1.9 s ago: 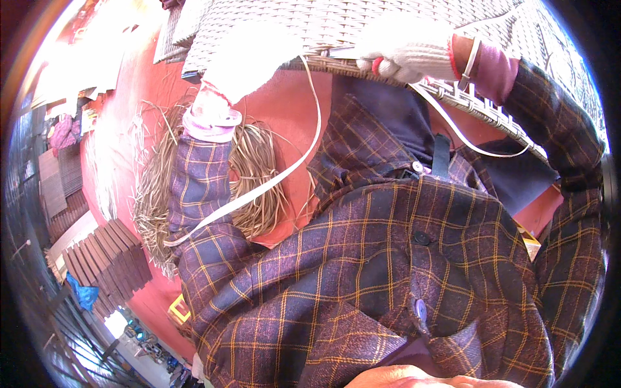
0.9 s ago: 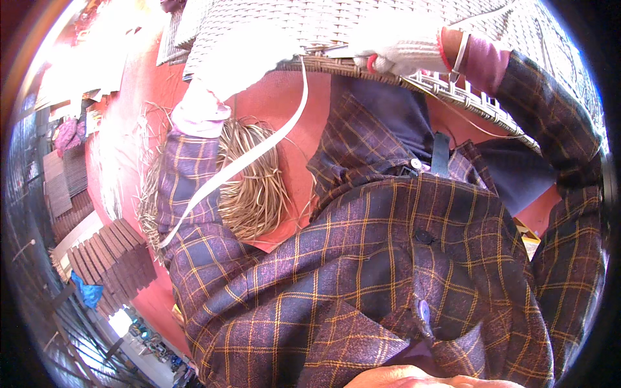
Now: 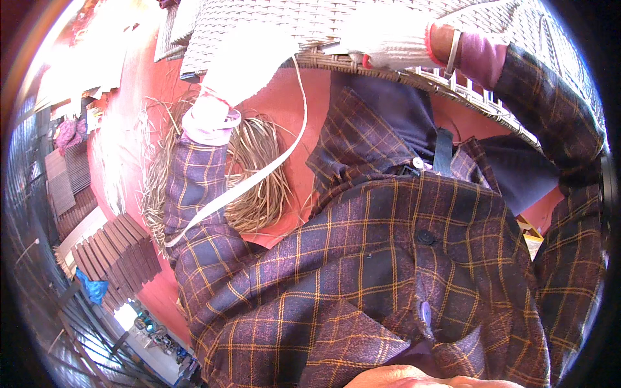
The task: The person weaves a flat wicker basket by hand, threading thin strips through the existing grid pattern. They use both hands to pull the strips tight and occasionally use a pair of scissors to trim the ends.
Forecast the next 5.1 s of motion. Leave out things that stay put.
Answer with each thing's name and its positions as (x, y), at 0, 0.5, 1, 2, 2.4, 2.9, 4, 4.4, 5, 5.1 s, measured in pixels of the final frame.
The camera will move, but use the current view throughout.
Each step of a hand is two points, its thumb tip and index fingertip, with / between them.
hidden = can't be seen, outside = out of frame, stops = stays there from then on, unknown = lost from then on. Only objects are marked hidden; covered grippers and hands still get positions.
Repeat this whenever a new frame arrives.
red-handled scissors: (347, 52) (345, 52) (351, 51) (436, 68) (440, 67) (407, 59) (375, 47) stops
long flat wicker strip: (278, 161) (280, 171) (265, 142) (263, 121) (273, 138) (253, 124) (269, 142) (266, 157) (261, 147) (262, 149)
left hand: (276, 52)/(288, 39) (273, 57)/(281, 48) (285, 52)/(291, 41) (362, 45)/(374, 29) (358, 44)/(365, 33) (311, 41)/(328, 22) (329, 50)/(326, 46) (323, 54)/(324, 47) (326, 44)/(321, 37) (329, 46)/(321, 39)
right hand: (359, 52)/(365, 46) (357, 56)/(362, 50) (362, 58)/(364, 51) (447, 78)/(453, 77) (453, 70)/(458, 71) (414, 52)/(422, 58) (378, 37)/(385, 44) (375, 34)/(381, 42) (371, 36)/(376, 45) (373, 36)/(377, 46)

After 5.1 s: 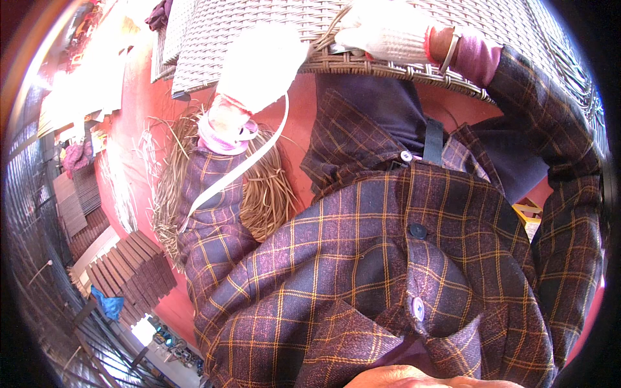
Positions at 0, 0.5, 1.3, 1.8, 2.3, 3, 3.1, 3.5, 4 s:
red-handled scissors: (346, 48) (350, 49) (376, 42) (494, 82) (440, 70) (452, 62) (458, 64) (419, 73) (487, 72)
long flat wicker strip: (254, 158) (248, 148) (219, 157) (277, 125) (326, 50) (339, 49) (341, 50) (356, 38) (417, 35)
left hand: (306, 53)/(297, 48) (287, 61)/(296, 48) (266, 70)/(269, 55) (358, 105)/(367, 90) (303, 62)/(318, 41) (302, 65)/(315, 52) (300, 64)/(317, 50) (319, 57)/(321, 49) (356, 48)/(368, 29)
right hand: (346, 37)/(354, 45) (350, 35)/(359, 43) (384, 44)/(397, 47) (506, 84)/(515, 110) (458, 67)/(443, 61) (470, 57)/(449, 41) (473, 61)/(451, 41) (406, 49)/(391, 33) (470, 43)/(474, 50)

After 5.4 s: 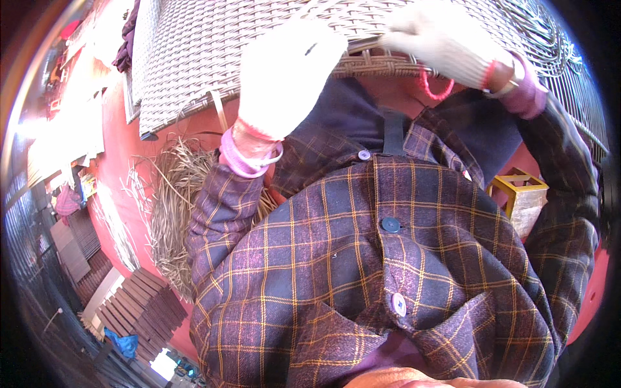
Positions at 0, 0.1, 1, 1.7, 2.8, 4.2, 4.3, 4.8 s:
red-handled scissors: (427, 68) (459, 61) (418, 75) (483, 63) hidden (434, 54) (438, 57) (461, 36)
long flat wicker strip: (361, 44) (386, 34) (377, 41) (416, 50) (220, 132) (202, 92) (198, 92) (179, 91)
left hand: (320, 56)/(327, 39) (317, 51)/(327, 28) (336, 65)/(354, 52) (352, 56)/(368, 34) (489, 4)/(482, 7) (340, 88)/(328, 60) (338, 88)/(326, 61) (312, 85)/(299, 66)
right hand: (398, 42)/(404, 42) (438, 43)/(445, 43) (408, 70)/(408, 72) (459, 48)/(457, 54) (437, 31)/(420, 30) (438, 68)/(430, 50) (442, 70)/(435, 56) (452, 47)/(458, 48)

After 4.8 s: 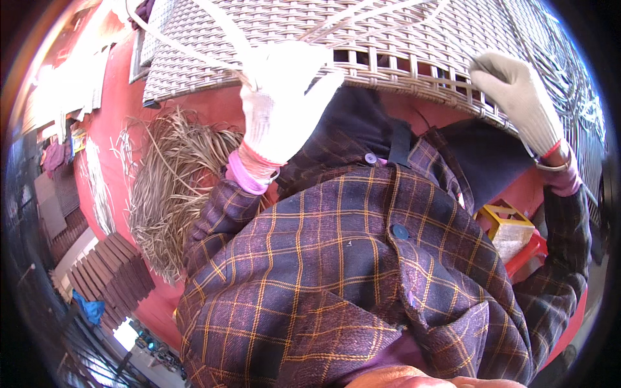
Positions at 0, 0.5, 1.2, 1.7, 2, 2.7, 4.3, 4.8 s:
red-handled scissors: (487, 70) (448, 61) (520, 86) (487, 89) (483, 85) (487, 96) hidden (537, 118)
long flat wicker strip: (199, 56) (237, 70) (211, 97) (193, 77) (200, 74) (205, 71) (544, 111) (397, 80)
left hand: (333, 81)/(326, 59) (323, 62)/(322, 54) (297, 98)/(296, 84) (196, 70)/(198, 60) (187, 53)/(180, 50) (185, 83)/(184, 65) (433, 53)/(449, 50) (366, 97)/(361, 98)
right hand: (476, 78)/(480, 80) (439, 79)/(446, 88) (526, 73)/(520, 56) (475, 71)/(473, 61) (471, 73)/(469, 62) (480, 92)/(481, 81) unknown

